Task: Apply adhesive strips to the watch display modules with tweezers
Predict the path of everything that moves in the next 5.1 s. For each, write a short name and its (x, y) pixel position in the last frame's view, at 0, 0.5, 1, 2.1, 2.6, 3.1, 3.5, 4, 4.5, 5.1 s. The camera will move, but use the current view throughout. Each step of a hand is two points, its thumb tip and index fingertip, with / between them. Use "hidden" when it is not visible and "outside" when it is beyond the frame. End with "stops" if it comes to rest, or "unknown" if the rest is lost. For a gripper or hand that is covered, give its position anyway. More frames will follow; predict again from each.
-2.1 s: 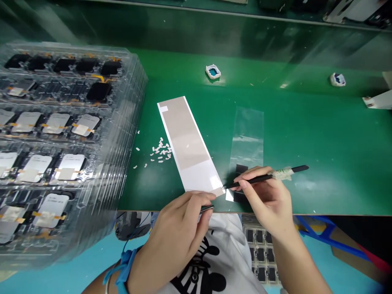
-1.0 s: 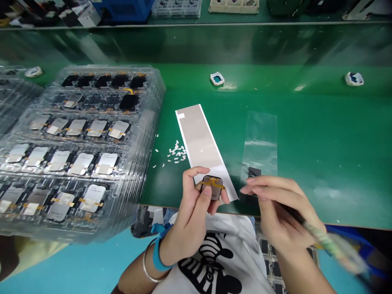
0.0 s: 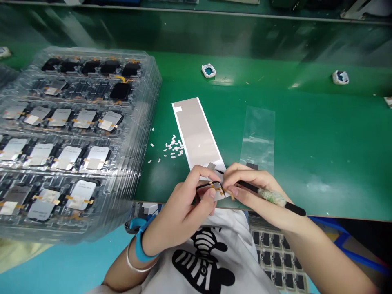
black tweezers with taped handle: (258, 191) (262, 193) (264, 195) (278, 186) (271, 185) (268, 184) (282, 190) (344, 175) (338, 174) (326, 171)
watch display module with orange flex cable: (211, 190) (214, 190) (214, 186) (208, 182) (207, 180) (207, 179) (205, 178) (230, 178) (230, 181) (245, 178)
small beige adhesive patch: (211, 167) (213, 165) (222, 156) (218, 176) (212, 177) (210, 177) (221, 178) (233, 179) (235, 183) (250, 180)
left hand: (215, 188)/(218, 186) (217, 188)/(223, 185) (221, 185)/(217, 180) (216, 179)/(209, 173) (213, 179)/(207, 172) (204, 176)/(209, 172) (212, 171)/(204, 175) (227, 169)/(228, 173) (234, 166)/(243, 178) (251, 173)/(249, 177)
right hand: (228, 187)/(223, 194) (222, 189)/(224, 193) (231, 180)/(228, 180) (254, 179)/(267, 180) (246, 178)/(258, 179) (242, 177)/(254, 179) (255, 180)/(271, 181) (301, 166)/(313, 166) (295, 167)/(304, 167) (286, 167)/(293, 166)

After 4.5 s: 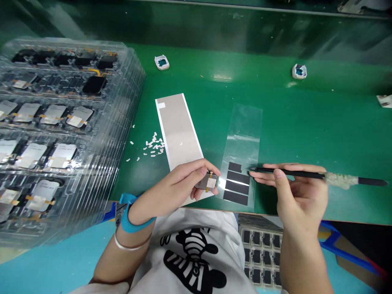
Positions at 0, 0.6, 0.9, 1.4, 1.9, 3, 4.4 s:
black tweezers with taped handle: (315, 176) (304, 172) (300, 169) (304, 171) (329, 200) (295, 193) (290, 194)
watch display module with orange flex cable: (207, 181) (223, 179) (223, 176) (224, 176) (219, 169) (212, 162) (212, 160)
small beige adhesive patch: (211, 183) (228, 180) (228, 178) (228, 177) hidden hidden hidden
small black adhesive strip: (246, 170) (246, 170) (247, 168) (247, 168) (230, 169) hidden hidden
left hand: (211, 166)/(222, 178) (229, 173)/(229, 177) (230, 171)/(229, 175) (229, 174)/(228, 176) (224, 171)/(237, 158) (217, 166)/(226, 136) (214, 164)/(226, 136)
right hand: (275, 168)/(284, 168) (265, 167)/(273, 167) (263, 167)/(272, 167) (269, 168)/(277, 169) (267, 184)/(301, 185) (246, 173)/(268, 176) (241, 173)/(263, 175)

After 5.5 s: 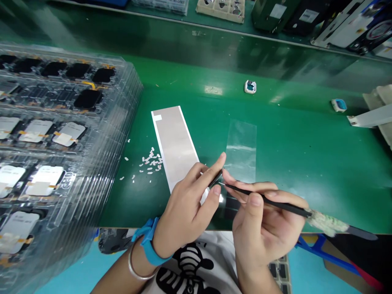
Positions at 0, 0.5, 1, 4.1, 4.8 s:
left hand: (218, 186)/(226, 155) (217, 185)/(226, 154) (216, 183)/(226, 155) outside (95, 95)/(87, 86)

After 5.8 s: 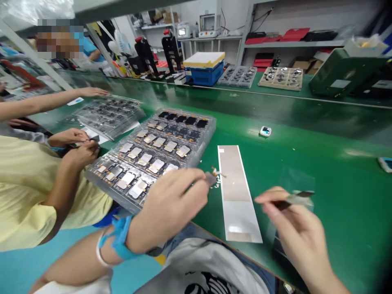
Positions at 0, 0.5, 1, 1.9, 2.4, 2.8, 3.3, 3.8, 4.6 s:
black tweezers with taped handle: (288, 202) (245, 188) (227, 208) (226, 181) (243, 188) (248, 190) (250, 182) (248, 191) (246, 191)
watch display module with orange flex cable: (210, 179) (213, 187) (212, 183) (225, 200) (234, 198) (244, 195) (221, 185) stops
left hand: (201, 184)/(205, 190) (220, 193)/(216, 182) (219, 187)/(218, 190) (228, 208)/(230, 210) unknown
right hand: (260, 206)/(254, 203) (223, 192)/(224, 193) (227, 189)/(220, 183) (219, 183)/(217, 181) (224, 193)/(227, 194) (226, 200)/(229, 194) (224, 187)/(226, 195) (225, 187)/(226, 194) (225, 187)/(229, 197)

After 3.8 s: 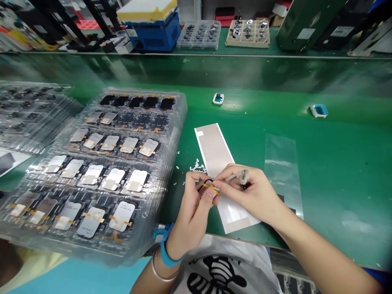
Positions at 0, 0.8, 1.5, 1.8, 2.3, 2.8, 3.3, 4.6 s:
black tweezers with taped handle: (241, 179) (239, 179) (270, 194) (256, 174) (252, 173) (251, 176) (264, 187) (252, 173)
left hand: (209, 185)/(208, 183) (212, 185)/(209, 182) (210, 184)/(212, 184) (220, 191)/(216, 186) (219, 193)/(217, 187) (220, 191)/(216, 187) (213, 182)/(212, 183) (219, 190)/(217, 187)
right hand: (214, 182)/(216, 189) (213, 181)/(221, 192) (229, 181)/(225, 179) (222, 187)/(224, 192) (218, 192)/(222, 194) (220, 188)/(229, 195) (226, 192)/(224, 188) (217, 195)/(228, 193)

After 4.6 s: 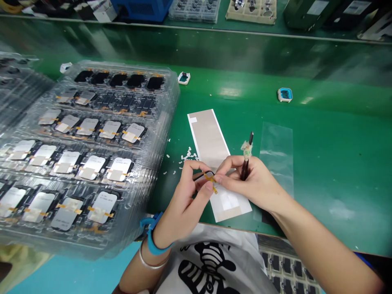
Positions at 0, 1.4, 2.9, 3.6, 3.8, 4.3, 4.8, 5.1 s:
black tweezers with taped handle: (246, 162) (300, 209) (310, 216) (371, 208) (353, 198) (350, 196) (366, 202) outside
watch display module with orange flex cable: (205, 180) (236, 238) (231, 200) (268, 211) (278, 207) (276, 203) (270, 202) (257, 191)
small beige adhesive patch: hidden (242, 211) (236, 199) hidden hidden hidden hidden hidden
left hand: (211, 180)/(208, 176) (230, 238)/(239, 241) (227, 192)/(230, 193) (274, 215)/(275, 213) (281, 211)/(284, 206) (277, 207)/(281, 202) (275, 203)/(281, 201) (264, 195)/(276, 183)
right hand: (208, 184)/(220, 183) (261, 207)/(260, 212) (273, 201)/(287, 206) (314, 193)/(331, 196) (306, 189)/(314, 189) (305, 186)/(308, 188) (318, 188)/(330, 193) (327, 211)/(375, 223)

